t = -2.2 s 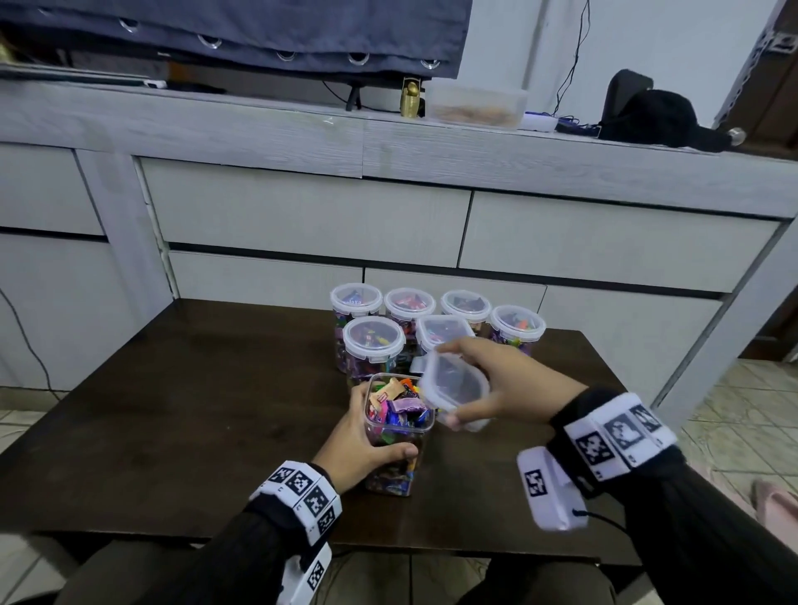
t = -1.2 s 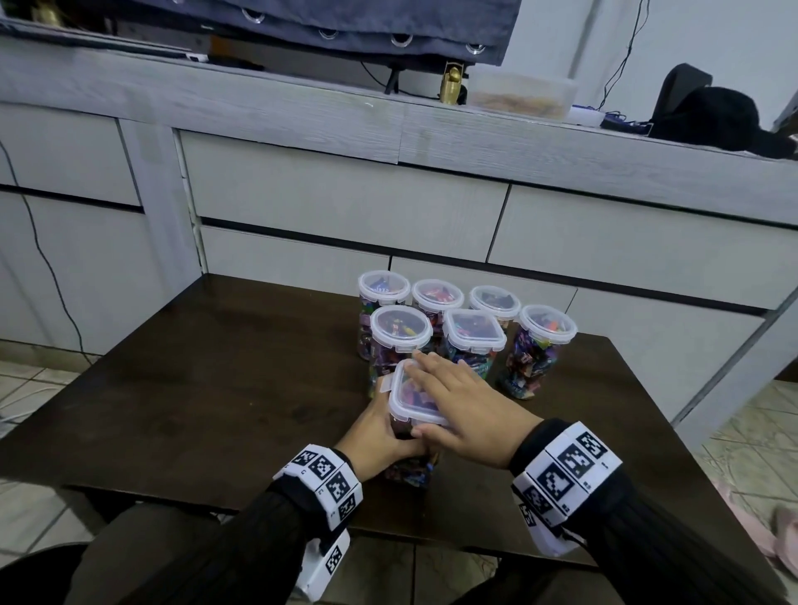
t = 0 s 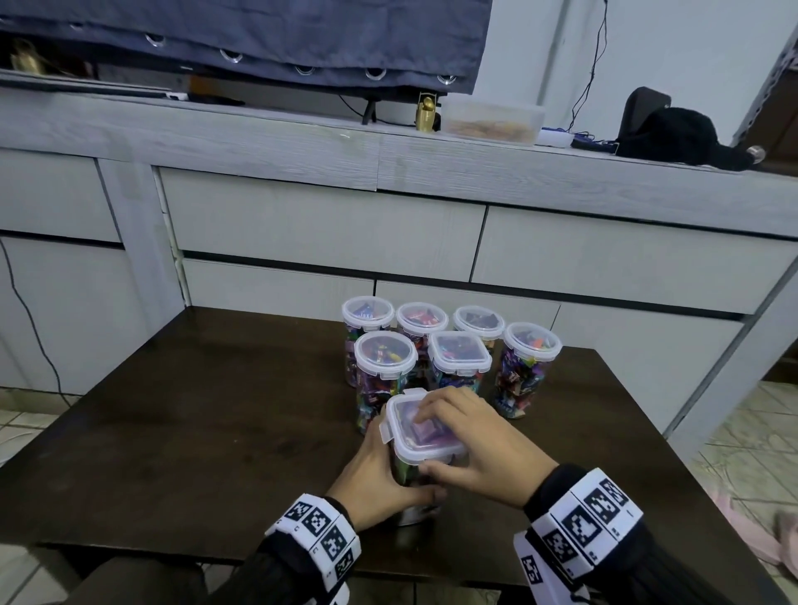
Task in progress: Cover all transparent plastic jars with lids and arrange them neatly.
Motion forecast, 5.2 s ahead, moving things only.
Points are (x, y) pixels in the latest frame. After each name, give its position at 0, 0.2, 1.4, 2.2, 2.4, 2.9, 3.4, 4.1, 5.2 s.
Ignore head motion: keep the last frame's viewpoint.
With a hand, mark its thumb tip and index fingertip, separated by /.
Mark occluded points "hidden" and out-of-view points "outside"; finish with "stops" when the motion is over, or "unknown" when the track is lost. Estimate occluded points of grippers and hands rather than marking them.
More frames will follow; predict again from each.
square clear plastic lid: (421, 425) (427, 433) (440, 422) (385, 423) (321, 408) (261, 375) (241, 321) (249, 266) (241, 261)
square clear candy jar: (418, 470) (418, 480) (433, 467) (379, 469) (321, 452) (260, 420) (238, 361) (249, 298) (245, 292)
round clear candy jar: (382, 380) (382, 380) (382, 380) (382, 380) (382, 380) (364, 390) (289, 356) (277, 292) (285, 290)
round clear candy jar: (420, 333) (420, 333) (420, 333) (420, 333) (420, 333) (420, 333) (420, 333) (420, 333) (406, 342)
left hand: (443, 488)/(411, 402) (431, 499)/(414, 402) (448, 493)/(422, 414) (386, 476)/(389, 395) (322, 459)/(326, 383) (272, 414)/(282, 347) (237, 356)/(245, 316) (241, 289)/(246, 264) (372, 328)/(369, 296)
right hand: (419, 465)/(414, 422) (431, 470)/(425, 435) (424, 448)/(433, 411) (443, 406)/(442, 383) (402, 391)/(394, 347) (387, 386)/(371, 349) (300, 346)/(287, 321) (284, 276)/(280, 263) (384, 321)/(399, 294)

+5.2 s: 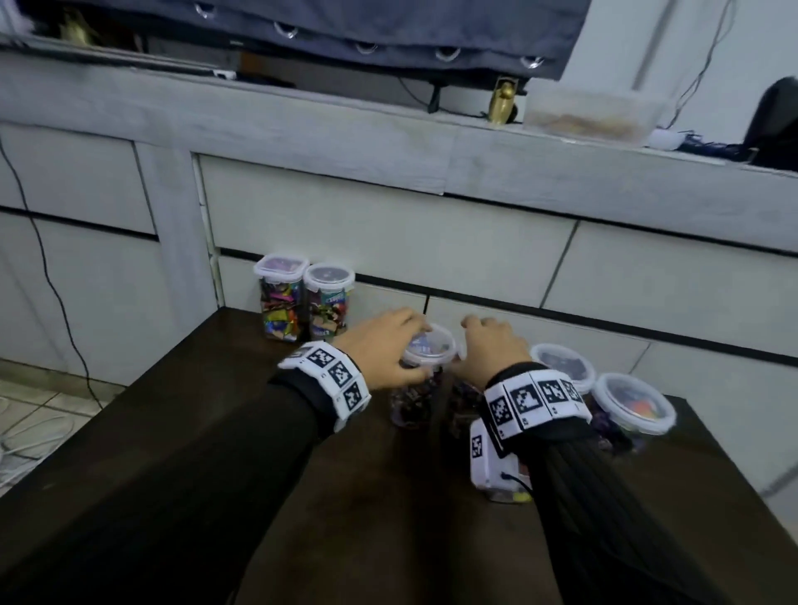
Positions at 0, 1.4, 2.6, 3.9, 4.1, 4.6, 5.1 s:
round clear candy jar: (419, 378) (373, 323) stops
round clear candy jar: (469, 387) (415, 332) (425, 322) stops
square clear candy jar: (509, 474) (509, 474) (533, 454) (478, 337) (477, 335) stops
round clear candy jar: (561, 375) (561, 375) (553, 380) (515, 344) (513, 344) (521, 346) (521, 346)
round clear candy jar: (622, 420) (622, 420) (622, 420) (622, 420) (622, 420) (622, 420) (606, 436)
left hand: (432, 369)/(429, 326) (368, 310)/(391, 284) (545, 461)/(551, 391) (469, 316)/(481, 298) (470, 316)/(480, 294) (475, 396)/(479, 367) (468, 485)/(442, 426)
right hand: (445, 359)/(464, 326) (426, 306)/(424, 297) (566, 375)/(548, 347) (522, 318)/(518, 309) (523, 317)/(518, 306) (524, 347)/(534, 318) (613, 425)/(614, 382)

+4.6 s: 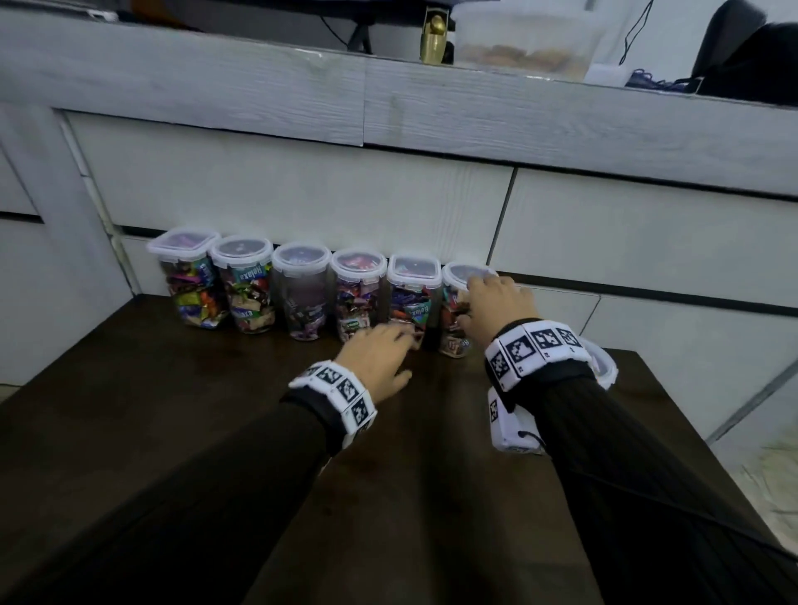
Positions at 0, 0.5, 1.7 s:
round clear candy jar: (589, 380) (551, 407) (508, 319)
left hand: (413, 370)/(417, 338) (408, 465)/(383, 404) (411, 466)/(386, 408)
right hand: (462, 312)/(473, 280) (554, 389)/(555, 342) (509, 316)/(516, 270)

